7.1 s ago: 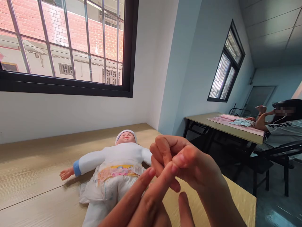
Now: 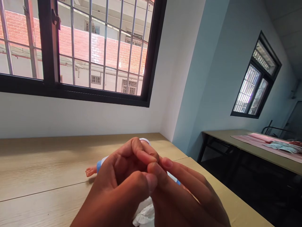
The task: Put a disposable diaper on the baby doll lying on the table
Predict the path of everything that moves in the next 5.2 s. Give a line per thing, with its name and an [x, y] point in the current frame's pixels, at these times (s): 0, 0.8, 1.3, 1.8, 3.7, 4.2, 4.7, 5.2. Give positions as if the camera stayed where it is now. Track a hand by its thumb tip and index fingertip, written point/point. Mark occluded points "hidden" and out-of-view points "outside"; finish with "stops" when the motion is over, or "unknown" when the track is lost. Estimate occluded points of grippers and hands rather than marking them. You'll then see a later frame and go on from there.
white disposable diaper with colorful print: [144, 212] [144, 212] [144, 212] [144, 212] [122, 191] [123, 190] [122, 190] [130, 194]
left hand: [163, 172]/[146, 167] [172, 177]/[149, 176] [166, 168]/[152, 168] [166, 180]/[165, 184] [96, 195]/[101, 186] unknown

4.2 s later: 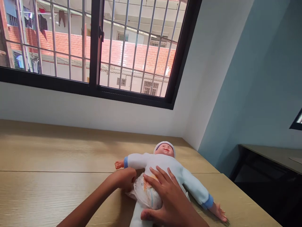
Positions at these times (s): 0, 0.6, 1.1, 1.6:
white disposable diaper with colorful print: [147, 191] [146, 192] [154, 198] [158, 198]
right hand: [143, 217]/[142, 179] [143, 218]/[146, 186] [140, 166]/[143, 175] [145, 165]/[144, 160]

